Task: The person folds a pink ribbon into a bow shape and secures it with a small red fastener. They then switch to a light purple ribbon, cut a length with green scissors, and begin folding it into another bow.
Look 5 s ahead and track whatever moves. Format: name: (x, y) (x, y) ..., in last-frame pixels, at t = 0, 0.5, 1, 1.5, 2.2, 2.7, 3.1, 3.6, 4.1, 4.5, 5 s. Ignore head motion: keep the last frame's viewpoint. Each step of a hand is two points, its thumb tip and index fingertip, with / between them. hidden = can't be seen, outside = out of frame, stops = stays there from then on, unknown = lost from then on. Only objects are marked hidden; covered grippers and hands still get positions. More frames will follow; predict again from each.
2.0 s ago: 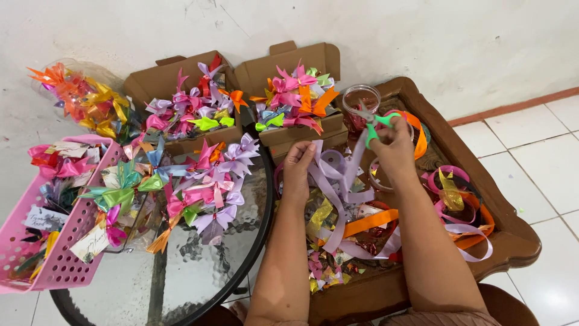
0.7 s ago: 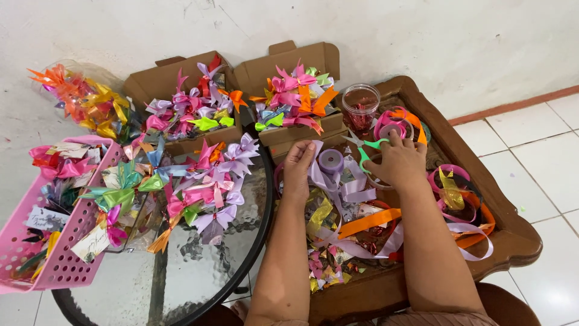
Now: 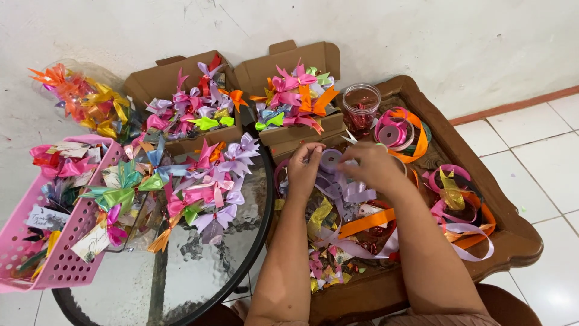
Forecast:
green-handled scissors: (354, 140) (354, 140) (354, 140) (354, 140) (354, 140) (357, 147) (360, 148) (359, 148) (357, 160) (352, 159) (365, 133)
light purple ribbon: (327, 184) (320, 173) (316, 174) (334, 184) (330, 185) (334, 181) stops
left hand: (321, 149)/(325, 148) (315, 149)/(320, 145) (306, 147)/(313, 142) (315, 147)/(314, 148) (318, 146)/(321, 145) stops
right hand: (338, 169)/(340, 164) (316, 189)/(324, 180) (323, 184)/(326, 176) (330, 157)/(336, 160) (323, 159)/(327, 152) (361, 152)/(365, 149) (363, 153)/(372, 144) (370, 156)/(381, 152) (372, 159)/(375, 155) (362, 167)/(370, 157) (374, 149)/(388, 136)

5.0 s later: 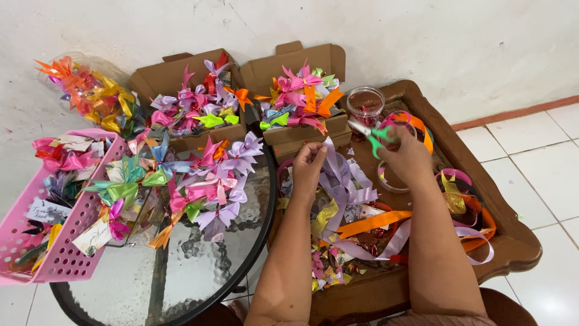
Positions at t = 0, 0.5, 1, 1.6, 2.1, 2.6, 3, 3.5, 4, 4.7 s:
green-handled scissors: (372, 134) (344, 138) (352, 136) (356, 135) (336, 138) (330, 139) (335, 137) stops
left hand: (324, 148)/(325, 147) (330, 147)/(330, 147) (341, 147)/(340, 142) (348, 141)/(350, 135) (320, 152)/(321, 146) (319, 149)/(320, 144) (324, 149)/(322, 144) (322, 145)/(321, 144) (323, 148)/(324, 146) (325, 150)/(329, 151)
right hand: (377, 151)/(391, 139) (341, 154)/(351, 135) (342, 148)/(357, 132) (339, 142)/(357, 126) (320, 148)/(336, 130) (318, 150)/(333, 133) (319, 148)/(335, 132) (319, 148)/(334, 133) (320, 148)/(337, 130) (325, 145)/(341, 129)

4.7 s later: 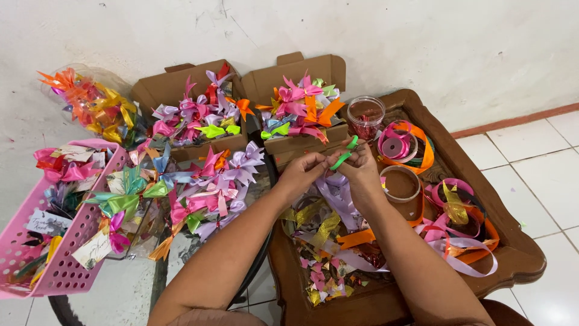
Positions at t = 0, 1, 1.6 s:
green-handled scissors: (341, 155) (333, 150) (322, 166)
left hand: (327, 163)/(332, 164) (316, 154)/(317, 153) (307, 148)/(308, 147)
right hand: (328, 159)/(344, 143) (322, 169)/(333, 161) (322, 185)/(334, 178)

